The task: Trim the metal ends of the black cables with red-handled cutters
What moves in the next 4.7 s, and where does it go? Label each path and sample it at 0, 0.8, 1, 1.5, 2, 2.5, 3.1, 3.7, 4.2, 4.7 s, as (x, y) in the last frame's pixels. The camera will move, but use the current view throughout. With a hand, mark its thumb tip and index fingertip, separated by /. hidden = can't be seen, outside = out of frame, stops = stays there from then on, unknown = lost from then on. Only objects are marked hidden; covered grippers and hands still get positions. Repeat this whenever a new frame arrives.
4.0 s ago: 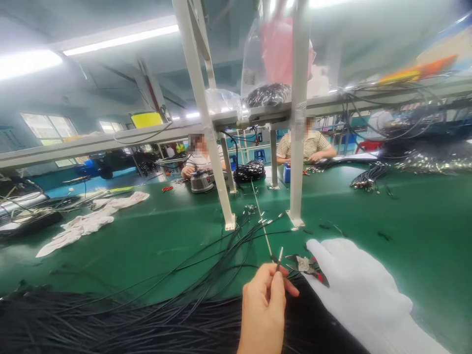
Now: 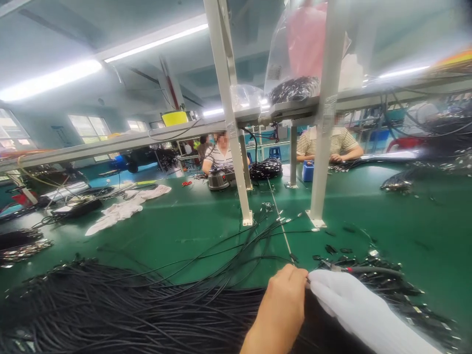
black cable with metal plug: (308, 278) (305, 275) (305, 278) (306, 275) (304, 276) (305, 276) (304, 270) (317, 252) (362, 228) (375, 224)
left hand: (298, 281)/(311, 282) (298, 271)/(313, 277) (301, 278)/(315, 281) (297, 273)/(312, 279) (299, 269)/(308, 274) (296, 274)/(308, 278) (269, 252)/(278, 257) (298, 279)/(317, 272) (288, 266)/(291, 261) (276, 258)/(274, 255)
right hand: (311, 282)/(323, 301) (314, 280)/(318, 299) (313, 281)/(318, 300) (312, 280)/(324, 302) (306, 277)/(317, 299) (308, 277)/(322, 303) (306, 275)/(321, 297) (319, 256)/(311, 266) (353, 233)/(349, 233) (361, 225)/(365, 236)

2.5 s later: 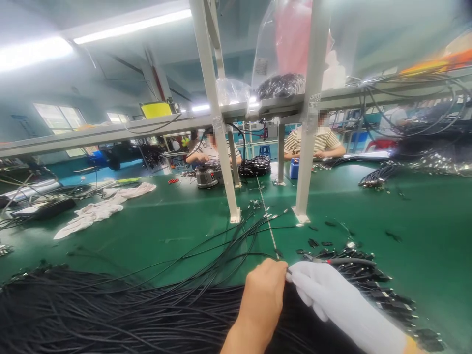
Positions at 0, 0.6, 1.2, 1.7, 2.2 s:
black cable with metal plug: (288, 271) (287, 266) (299, 248) (341, 222) (352, 219)
left hand: (279, 270)/(291, 273) (254, 250)/(262, 254) (282, 274)/(300, 267) (272, 262)/(276, 257) (262, 255)/(259, 252)
right hand: (290, 272)/(303, 296) (289, 270)/(302, 291) (300, 252)/(293, 262) (332, 227)/(329, 228) (340, 220)/(343, 230)

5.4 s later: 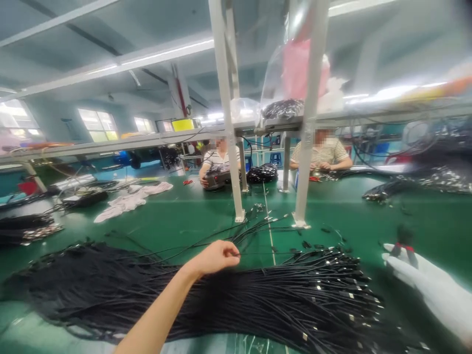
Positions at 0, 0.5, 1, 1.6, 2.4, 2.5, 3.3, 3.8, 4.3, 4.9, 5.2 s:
red-handled cutters: (403, 247) (383, 239) (359, 229) (339, 223) (314, 243) (311, 244) (300, 252) (299, 254) stops
black cable with metal plug: (240, 255) (280, 241) (294, 237) (290, 227) (274, 239) (271, 238) stops
left hand: (240, 261)/(239, 260) (278, 246)/(286, 248) (263, 231)/(272, 233) (256, 217)/(261, 215) (282, 238)/(278, 241) (279, 238)/(275, 241) (277, 237)/(275, 240) (275, 238)/(272, 242) stops

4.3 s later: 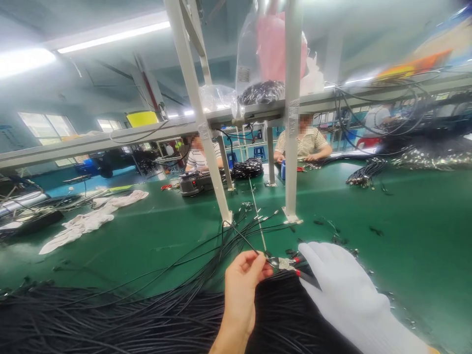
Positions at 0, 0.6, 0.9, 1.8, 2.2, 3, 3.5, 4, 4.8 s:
right hand: (302, 268)/(303, 247) (301, 268)/(302, 248) (300, 271)/(299, 247) (298, 267)/(299, 248) (298, 268)/(299, 249) (299, 270)/(296, 246) (295, 270)/(296, 250) (297, 270)/(298, 256) (295, 271)/(297, 247)

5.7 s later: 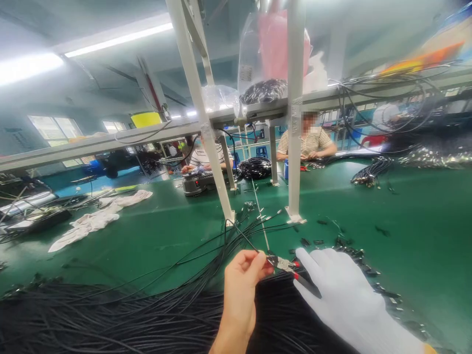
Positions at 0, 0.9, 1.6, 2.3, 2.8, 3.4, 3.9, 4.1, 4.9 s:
red-handled cutters: (295, 268) (295, 268) (296, 269) (295, 268) (294, 269) (302, 261) (297, 271) (298, 272) (294, 275)
black cable with metal plug: (257, 252) (255, 251) (257, 251) (257, 251) (256, 250) (258, 252) (266, 260) (267, 261) (266, 272)
left hand: (269, 250)/(265, 260) (265, 250)/(262, 259) (269, 250)/(264, 260) (269, 250)/(265, 260) (267, 249)/(264, 259) (267, 250)/(264, 253) (275, 257)/(274, 262) (275, 258)/(273, 265) (275, 262)/(269, 270)

